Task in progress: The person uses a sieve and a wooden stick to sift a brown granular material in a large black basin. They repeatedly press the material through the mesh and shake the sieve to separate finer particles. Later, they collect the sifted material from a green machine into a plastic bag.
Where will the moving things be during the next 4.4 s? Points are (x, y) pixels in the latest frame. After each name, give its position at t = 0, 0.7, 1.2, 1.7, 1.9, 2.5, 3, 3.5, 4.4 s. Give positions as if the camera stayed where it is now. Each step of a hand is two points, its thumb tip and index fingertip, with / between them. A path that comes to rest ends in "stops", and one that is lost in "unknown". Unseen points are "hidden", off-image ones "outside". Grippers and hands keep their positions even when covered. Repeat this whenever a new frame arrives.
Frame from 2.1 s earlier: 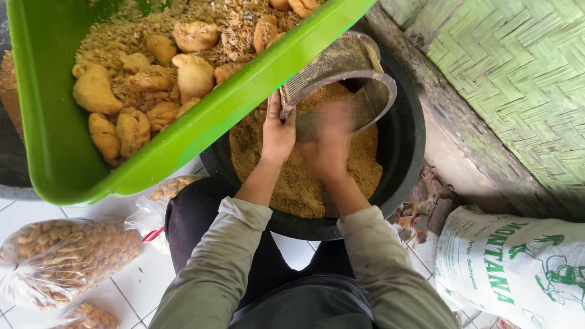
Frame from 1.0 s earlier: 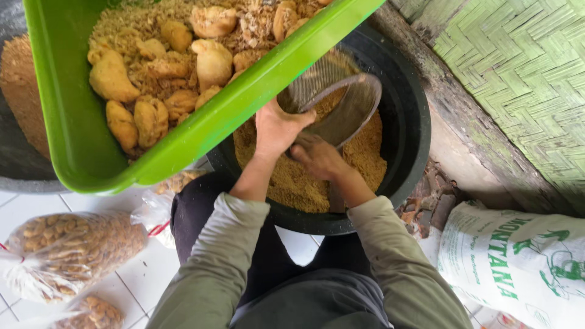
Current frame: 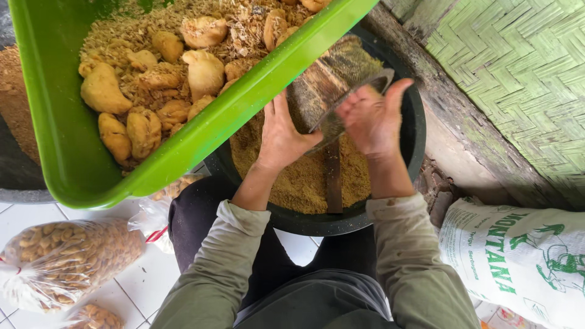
round metal mesh sieve ring: (338, 90) (326, 110) (327, 103) (354, 113) (361, 126) (397, 146) (332, 113) (278, 127) (263, 141)
flat wooden stick: (333, 175) (333, 175) (333, 175) (333, 175) (333, 175) (333, 175) (333, 175) (331, 164) (315, 120)
left hand: (321, 132)/(283, 79) (315, 131)/(280, 77) (279, 104)/(286, 105) (301, 113)/(304, 122) (282, 93)/(262, 85) (278, 98)/(259, 79) (334, 167)/(282, 123) (251, 143)/(214, 126) (219, 135)/(213, 127)
right hand: (413, 89)/(358, 91) (316, 154)/(325, 128) (465, 125)/(444, 112) (438, 131)/(400, 96) (439, 141)/(404, 107) (477, 167)/(437, 132) (379, 109)/(344, 106) (323, 198)/(339, 189) (332, 142)/(326, 135)

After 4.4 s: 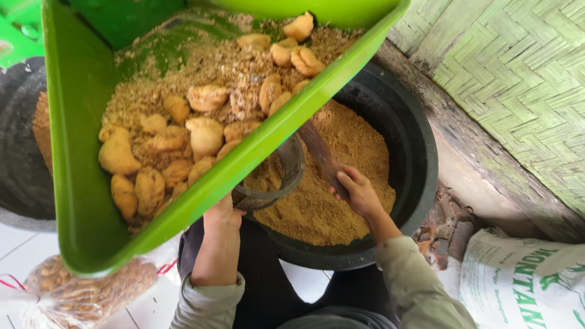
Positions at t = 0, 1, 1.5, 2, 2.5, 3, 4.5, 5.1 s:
round metal mesh sieve ring: (272, 174) (275, 182) (271, 178) (277, 177) (287, 166) (310, 168) outside hidden
flat wooden stick: (322, 155) (318, 153) (317, 152) (335, 171) (337, 187) stops
left hand: (230, 170)/(225, 161) (234, 171)/(231, 168) (231, 169)/(228, 165) (248, 176)/(237, 165) (282, 187)/(240, 159) (300, 199)/(242, 168) unknown
right hand: (340, 174)/(335, 166) (297, 110)/(292, 106) (328, 151)/(321, 148) (361, 183)/(362, 181) (348, 152)/(362, 143) (341, 180)/(332, 182) unknown

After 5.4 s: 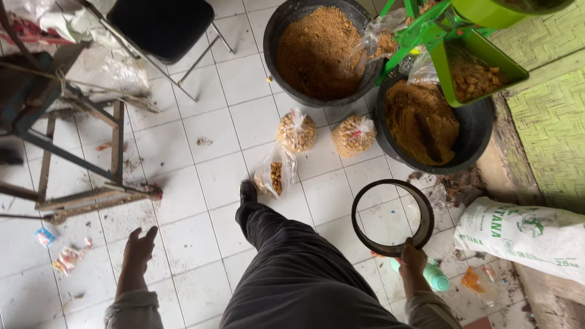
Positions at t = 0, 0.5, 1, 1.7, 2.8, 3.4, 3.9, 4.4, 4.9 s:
round metal mesh sieve ring: (392, 218) (315, 137) (302, 73) outside outside outside outside (333, 27) (323, 45)
clear plastic bag: (370, 48) (370, 48) (370, 48) (370, 48) (370, 48) (370, 48) (370, 48) (370, 48) (382, 40)
left hand: (157, 223)/(139, 226) (140, 177)/(128, 183) (117, 84)/(113, 89) outside outside outside outside outside (399, 11)/(399, 16)
right hand: (409, 232)/(407, 236) (336, 159)/(333, 169) (320, 105)/(319, 116) (321, 32)/(323, 46) outside outside outside (318, 21)/(315, 25) (309, 43)/(306, 44)

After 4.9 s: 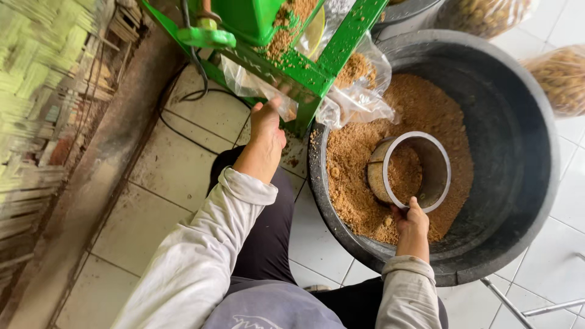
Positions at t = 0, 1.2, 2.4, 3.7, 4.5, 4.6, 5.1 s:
round metal mesh sieve ring: (409, 172) (426, 161) stops
clear plastic bag: (343, 84) (318, 59) (318, 59) (341, 73) (320, 64) (323, 56) (324, 63)
left hand: (278, 99)/(261, 102) (301, 76)/(249, 36) (333, 100)/(299, 41) (287, 109)/(284, 93) (274, 112)/(281, 106) (275, 110)/(277, 103) (271, 86)/(277, 92)
right hand: (415, 196)/(409, 200) outside outside (321, 107)/(321, 97) (319, 95)/(317, 76) (314, 92)/(308, 80) (317, 82)/(310, 83)

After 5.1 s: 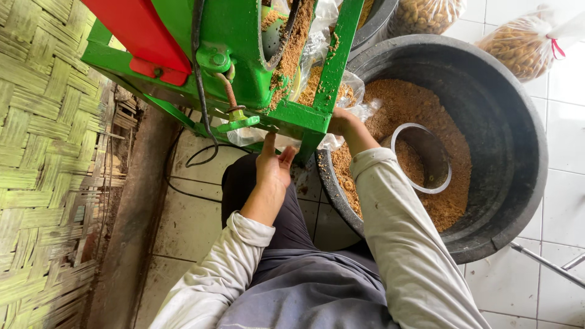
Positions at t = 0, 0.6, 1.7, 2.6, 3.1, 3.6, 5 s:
left hand: (272, 134)/(277, 136) (280, 143)/(263, 134) (283, 142)/(252, 126) (283, 141)/(276, 129) stops
right hand: (308, 116)/(301, 118) (351, 77)/(352, 73) (329, 28)/(321, 18) (333, 6)/outside (308, 11)/outside (305, 22)/(301, 8) (296, 46)/(294, 32)

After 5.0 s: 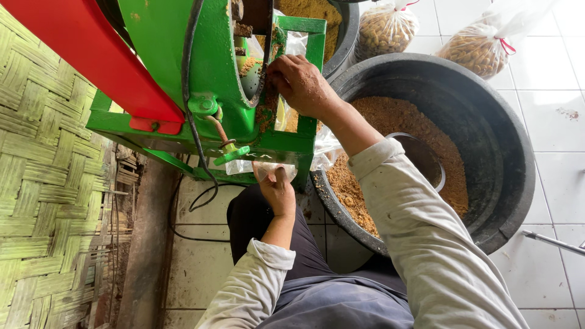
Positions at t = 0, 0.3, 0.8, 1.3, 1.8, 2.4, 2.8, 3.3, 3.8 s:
clear plastic bag: (289, 126) (288, 126) (285, 142) (287, 159) (280, 166) (276, 166) stops
right hand: (276, 81)/(271, 71) (275, 98)/(268, 86) (266, 120)/(264, 103) (265, 111)/(264, 102) (269, 124)/(263, 115) (283, 112)/(262, 110) (267, 126)/(264, 93) (268, 130)/(266, 107) (290, 104)/(268, 102)

